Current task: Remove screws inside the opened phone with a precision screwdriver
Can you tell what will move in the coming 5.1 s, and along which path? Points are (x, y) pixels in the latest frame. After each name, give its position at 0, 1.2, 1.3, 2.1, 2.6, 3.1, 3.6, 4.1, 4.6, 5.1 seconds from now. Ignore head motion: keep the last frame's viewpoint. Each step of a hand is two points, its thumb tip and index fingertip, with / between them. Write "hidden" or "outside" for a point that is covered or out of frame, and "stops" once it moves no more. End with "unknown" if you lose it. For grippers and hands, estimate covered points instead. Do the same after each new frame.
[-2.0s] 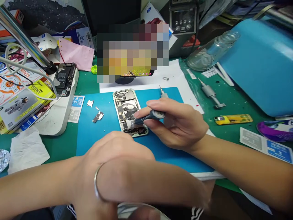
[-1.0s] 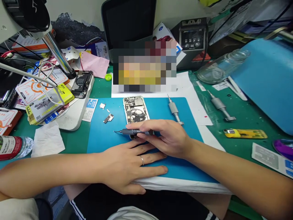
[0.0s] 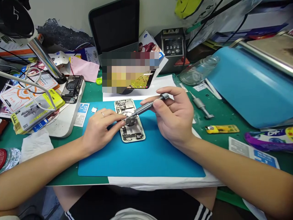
dark gray precision screwdriver: (147, 107) (149, 108) (149, 108) (149, 108) (150, 108) (148, 116) (137, 125) (133, 126) (128, 130) (128, 129)
left hand: (124, 122)/(126, 118) (125, 123)/(125, 121) (126, 123)/(125, 121) (125, 123)/(125, 122) (128, 126)/(125, 120) (140, 187)/(145, 171) (135, 196)/(152, 175) (134, 194)/(153, 175) (133, 193)/(152, 174) (132, 192)/(152, 175)
right hand: (154, 101)/(156, 94) (147, 113)/(157, 96) (147, 113)/(157, 96) (146, 112)/(157, 97) (146, 113)/(158, 98) (143, 122)/(155, 101) (135, 131)/(140, 115) (137, 130)/(135, 113) (131, 134)/(122, 122) (132, 131)/(122, 120)

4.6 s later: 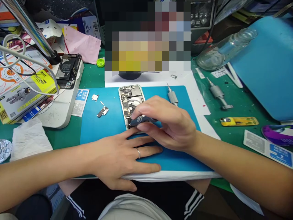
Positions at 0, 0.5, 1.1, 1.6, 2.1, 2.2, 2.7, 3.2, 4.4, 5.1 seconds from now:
right hand: (140, 126)/(137, 109) (141, 122)/(136, 106) (145, 122)/(131, 108) (143, 123)/(129, 109) (138, 127)/(128, 112) (140, 124)/(129, 111) (139, 126)/(130, 115) (142, 124)/(133, 109) (144, 122)/(138, 107) (139, 126)/(133, 116)

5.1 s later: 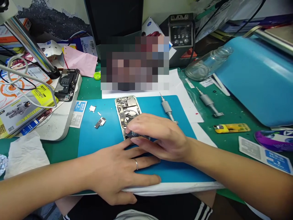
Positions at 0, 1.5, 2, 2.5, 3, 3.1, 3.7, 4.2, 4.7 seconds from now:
dark gray precision screwdriver: (134, 134) (148, 102) stops
light gray precision screwdriver: (167, 108) (167, 108) (171, 112) hidden (151, 139) (151, 141) (148, 141) (148, 138) (146, 138)
left hand: (139, 199)/(158, 180) (139, 202)/(160, 181) (138, 201)/(160, 181) (138, 202)/(159, 181) (139, 198)/(161, 181) (139, 198)/(163, 183) (138, 195)/(170, 191) (139, 197)/(166, 186) (138, 204)/(161, 181)
right hand: (135, 138)/(128, 131) (158, 97)/(153, 97) (162, 99)/(155, 100) (162, 112)/(143, 105) (152, 133)/(130, 129) (150, 134)/(131, 129) (144, 138)/(129, 133) (138, 140)/(130, 137) unknown

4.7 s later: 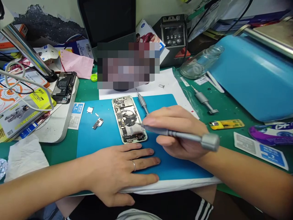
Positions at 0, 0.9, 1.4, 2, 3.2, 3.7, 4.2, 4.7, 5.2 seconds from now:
light gray precision screwdriver: (139, 138) (137, 137) (134, 137) (133, 139) (135, 138) (135, 137) (136, 137) (139, 129) (134, 129)

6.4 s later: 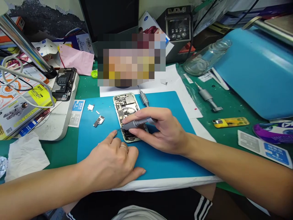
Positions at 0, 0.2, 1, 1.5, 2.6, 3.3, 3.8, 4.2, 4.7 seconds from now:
dark gray precision screwdriver: (144, 99) (144, 99) (144, 99) (144, 99) (144, 99) (144, 99) (155, 105) (157, 98) hidden
light gray precision screwdriver: (136, 123) (141, 120) (139, 116) (139, 116) (174, 81) (157, 102) stops
left hand: (146, 170)/(126, 158) (144, 169)/(126, 159) (145, 169)/(126, 158) (146, 169)/(126, 158) (147, 168)/(136, 156) (144, 167)/(140, 145) stops
right hand: (131, 131)/(127, 121) (135, 129)/(137, 111) (133, 125)/(135, 107) (132, 125)/(134, 106) (164, 80)/(166, 79) (151, 103)/(140, 98) (153, 104)/(145, 104) (150, 101)/(143, 99) (152, 117)/(172, 96)

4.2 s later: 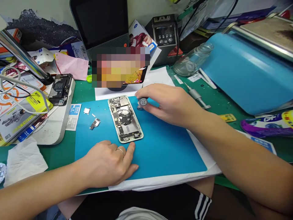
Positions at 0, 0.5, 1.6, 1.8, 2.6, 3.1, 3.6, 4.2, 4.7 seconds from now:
dark gray precision screwdriver: (143, 101) hidden (132, 121) (129, 127) (132, 126) (133, 126) (135, 124) (133, 121) (136, 117)
right hand: (142, 103)/(136, 102) (142, 119)/(153, 100) (133, 128)/(130, 116) (133, 135)/(129, 127) (137, 132)/(130, 133) (135, 133)/(128, 132) (136, 131)/(128, 129) (130, 134)/(126, 126) (131, 129)/(129, 121)

